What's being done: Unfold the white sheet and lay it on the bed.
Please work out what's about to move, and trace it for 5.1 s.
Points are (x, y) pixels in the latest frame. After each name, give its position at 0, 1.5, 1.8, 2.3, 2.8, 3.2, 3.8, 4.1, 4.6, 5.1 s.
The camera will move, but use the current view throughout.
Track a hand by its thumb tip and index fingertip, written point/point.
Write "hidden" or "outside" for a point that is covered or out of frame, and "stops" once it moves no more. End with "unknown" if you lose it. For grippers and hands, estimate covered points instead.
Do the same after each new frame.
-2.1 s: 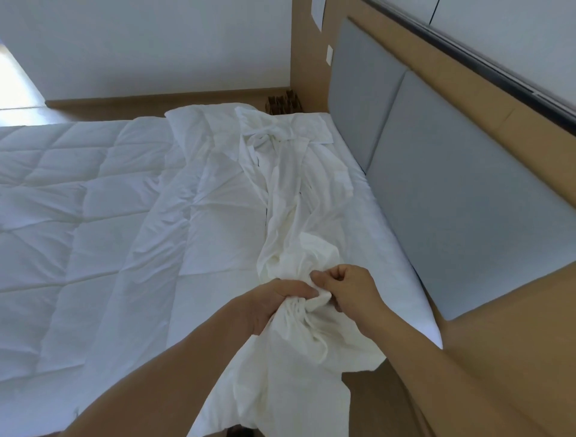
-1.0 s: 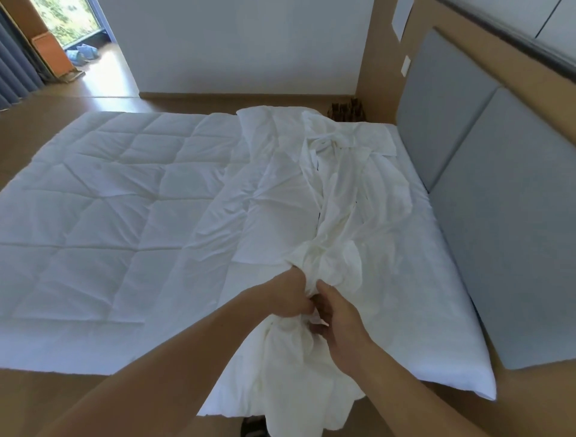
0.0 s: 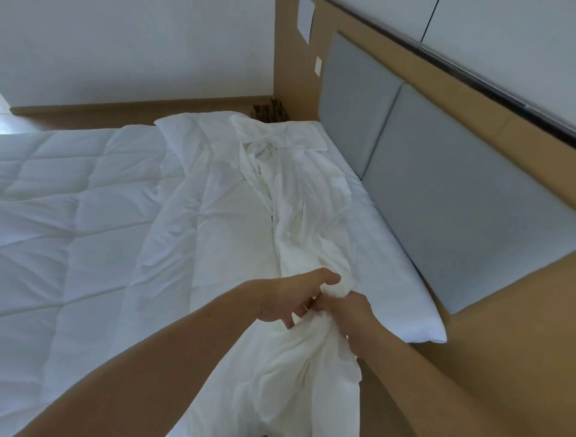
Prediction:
white sheet (duvet cover): (306, 261) (319, 259) (322, 256) (330, 263) (328, 272) (324, 267) (293, 270) (271, 273) (226, 300) (234, 299)
white quilted duvet: (117, 248) (117, 248) (117, 248) (117, 248) (117, 248) (117, 248) (117, 248) (117, 248) outside outside
left hand: (337, 279)/(331, 312) (295, 291)/(293, 291) (299, 287)/(302, 293) (354, 283)/(337, 260) (330, 296)/(317, 287) (323, 295)/(320, 300) (272, 311)/(271, 304) (178, 374)/(160, 368) outside (163, 380)/(163, 383)
right hand: (314, 303)/(312, 302) (312, 295)/(308, 287) (322, 295)/(321, 280) (355, 301)/(351, 282) (352, 320)/(349, 301) (343, 301)/(339, 285) (296, 309)/(290, 300) (261, 312)/(261, 301) (221, 330)/(219, 327) (227, 334)/(224, 332)

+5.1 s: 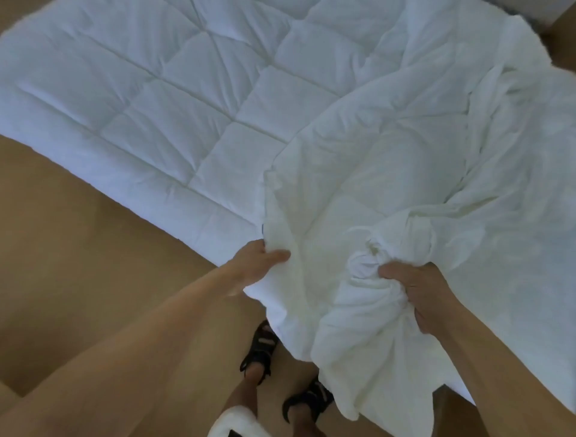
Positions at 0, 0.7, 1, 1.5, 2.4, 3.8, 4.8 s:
white sheet (duvet cover): (414, 243) outside outside outside outside outside outside
white quilted duvet: (243, 122) outside outside outside outside (449, 65) (328, 95)
left hand: (290, 253)/(283, 252) (529, 313)/(557, 257) (542, 327)/(530, 319) (562, 342)/(536, 341) outside (523, 259)/(507, 253) (471, 265)/(458, 264)
right hand: (378, 269)/(376, 265) outside outside outside outside outside unknown

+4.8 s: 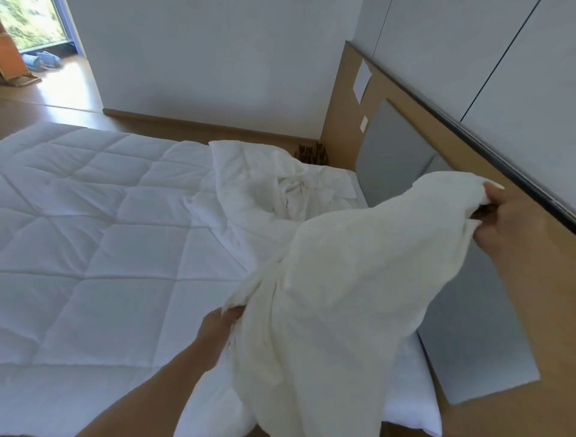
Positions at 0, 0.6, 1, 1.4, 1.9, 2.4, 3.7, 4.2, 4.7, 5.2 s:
white sheet (duvet cover): (337, 288) (351, 310) (316, 281) (311, 284) (312, 289) (320, 285) (307, 300) (304, 297) (300, 294) (297, 291)
white quilted duvet: (121, 248) (154, 244) (162, 193) (155, 215) (163, 225) (180, 234) (137, 256) (142, 250) (147, 244) (152, 238)
left hand: (246, 311)/(247, 314) (252, 284)/(238, 289) unknown
right hand: (481, 187)/(467, 180) (467, 255)/(460, 257) (505, 253)/(502, 273) (412, 226)/(408, 230) (453, 238)/(450, 242) (413, 227)/(407, 231) (395, 274)/(394, 263) unknown

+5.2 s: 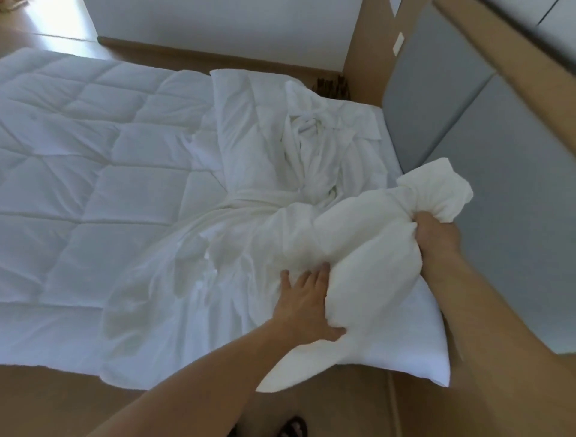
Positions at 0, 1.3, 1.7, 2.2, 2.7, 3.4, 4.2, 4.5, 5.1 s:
white sheet (duvet cover): (301, 243) (310, 253) (314, 255) (318, 264) (312, 264) (316, 261) (314, 263) (314, 257) (315, 250)
white quilted duvet: (121, 176) (128, 198) (146, 174) (157, 181) (155, 169) (193, 147) (205, 150) (224, 153) (249, 150)
left hand: (345, 328)/(330, 266) (141, 294)/(148, 299) (171, 290)/(164, 309) (309, 258)/(283, 233) (236, 230)/(228, 241) (276, 173)/(266, 176) (322, 216)/(317, 191) (293, 214)/(291, 213) (351, 265)/(352, 234)
right hand: (415, 218)/(413, 214) (423, 261)/(423, 252) (435, 287)/(435, 281) (420, 277)/(421, 277) (428, 285)/(429, 287) (438, 291)/(437, 308) (425, 281)/(434, 299) (428, 292)/(431, 305) (423, 285)/(463, 299)

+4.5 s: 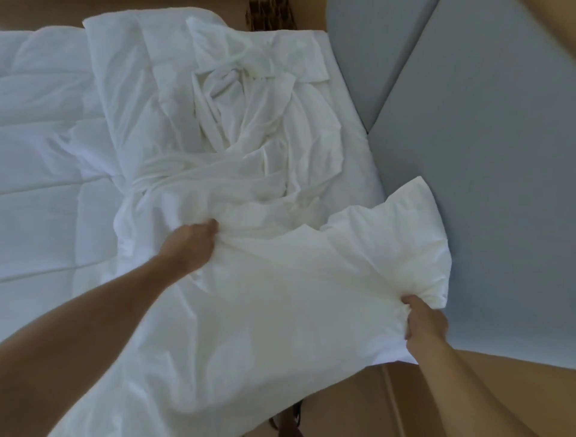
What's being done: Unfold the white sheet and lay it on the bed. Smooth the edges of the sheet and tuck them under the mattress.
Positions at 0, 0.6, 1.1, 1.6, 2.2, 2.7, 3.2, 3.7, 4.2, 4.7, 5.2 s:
white sheet (duvet cover): (270, 252) (283, 242) (281, 241) (266, 247) outside stops
white quilted duvet: (76, 171) (108, 162) (90, 156) (55, 179) (17, 126) stops
left hand: (208, 232)/(209, 228) (298, 283)/(297, 236) (215, 219)/(214, 209) (258, 281)/(256, 233) (152, 305)/(138, 256) outside unknown
right hand: (398, 294)/(403, 308) (391, 286)/(441, 288) (410, 275)/(428, 297) (381, 287)/(433, 279) (267, 262)/(283, 230) outside outside unknown

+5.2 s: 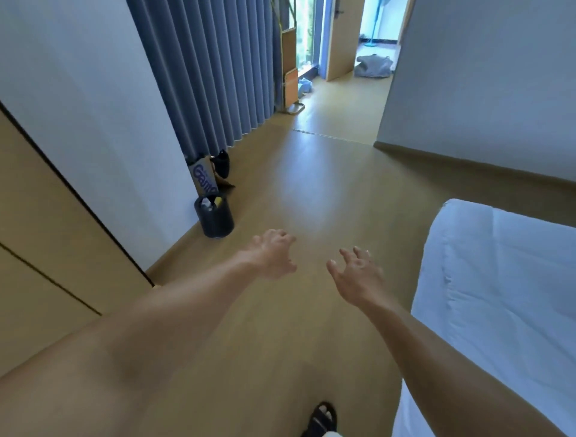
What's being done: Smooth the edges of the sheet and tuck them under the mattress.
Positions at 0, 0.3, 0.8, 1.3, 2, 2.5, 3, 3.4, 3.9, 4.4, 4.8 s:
left hand: (295, 262)/(294, 234) (339, 195)/(339, 177) (371, 137)/(372, 129) (426, 114)/(431, 109) (513, 92)/(516, 94) outside outside outside outside outside outside
right hand: (330, 260)/(342, 248) (367, 193)/(377, 190) (390, 137)/(398, 139) (439, 119)/(448, 123) (528, 96)/(540, 101) outside outside outside outside outside outside

